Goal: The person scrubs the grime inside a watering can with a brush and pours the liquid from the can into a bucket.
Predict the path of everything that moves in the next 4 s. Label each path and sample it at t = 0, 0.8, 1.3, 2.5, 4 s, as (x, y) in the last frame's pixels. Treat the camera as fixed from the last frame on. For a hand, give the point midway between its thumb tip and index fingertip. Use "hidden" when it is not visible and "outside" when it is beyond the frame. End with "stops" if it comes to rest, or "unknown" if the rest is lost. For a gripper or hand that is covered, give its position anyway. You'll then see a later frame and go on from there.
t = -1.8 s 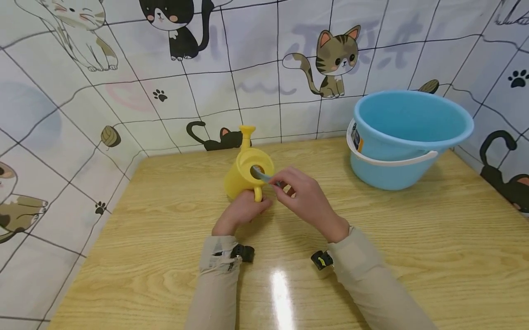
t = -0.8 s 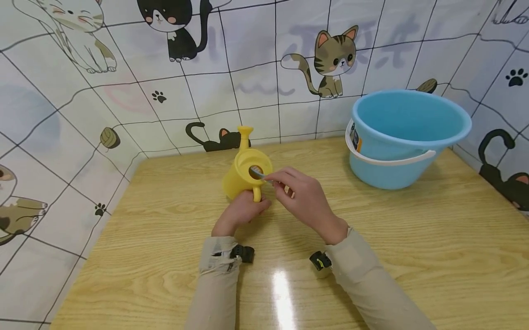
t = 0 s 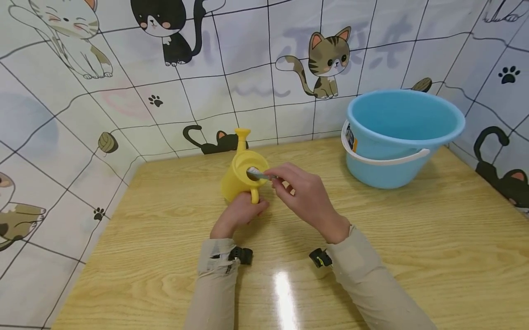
small blue brush: (265, 177) (265, 171) (267, 169) (306, 155) (308, 182)
left hand: (265, 210) (265, 210) (265, 209) (261, 205) (259, 198)
right hand: (273, 179) (278, 172) (284, 169) (312, 156) (314, 206)

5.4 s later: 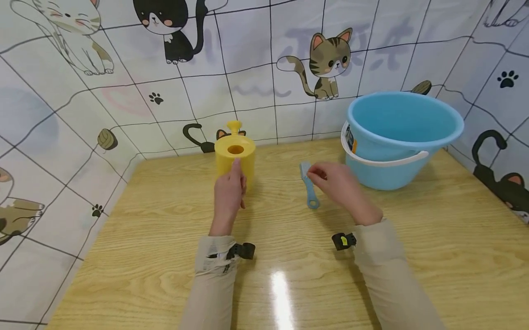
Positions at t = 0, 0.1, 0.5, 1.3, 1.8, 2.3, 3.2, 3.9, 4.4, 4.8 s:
yellow watering can: (236, 158) (237, 158) (232, 157) (256, 131) (288, 120) (313, 113) (330, 95) (343, 88) (348, 87) (350, 86)
left hand: (244, 175) (246, 173) (248, 170) (279, 154) (311, 145) (333, 136) (353, 124) (364, 118) (368, 120) (370, 117)
right hand: (312, 176) (319, 162) (419, 121) (448, 131) (460, 133) (451, 130) stops

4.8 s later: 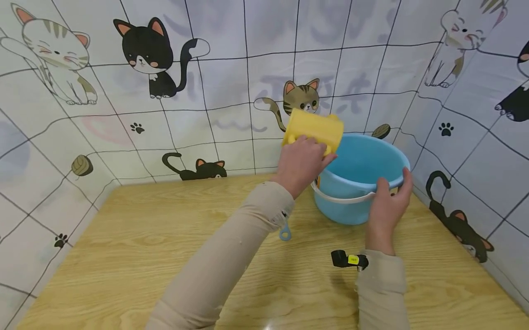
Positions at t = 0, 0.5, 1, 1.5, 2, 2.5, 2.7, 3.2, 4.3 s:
yellow watering can: (314, 130) (319, 131) (319, 131) (322, 131) (324, 132) (325, 132) (326, 132) (325, 133) (306, 136)
left hand: (332, 158) (332, 161) (333, 161) (332, 163) (332, 166) (330, 165) (329, 165) (327, 169) (321, 171)

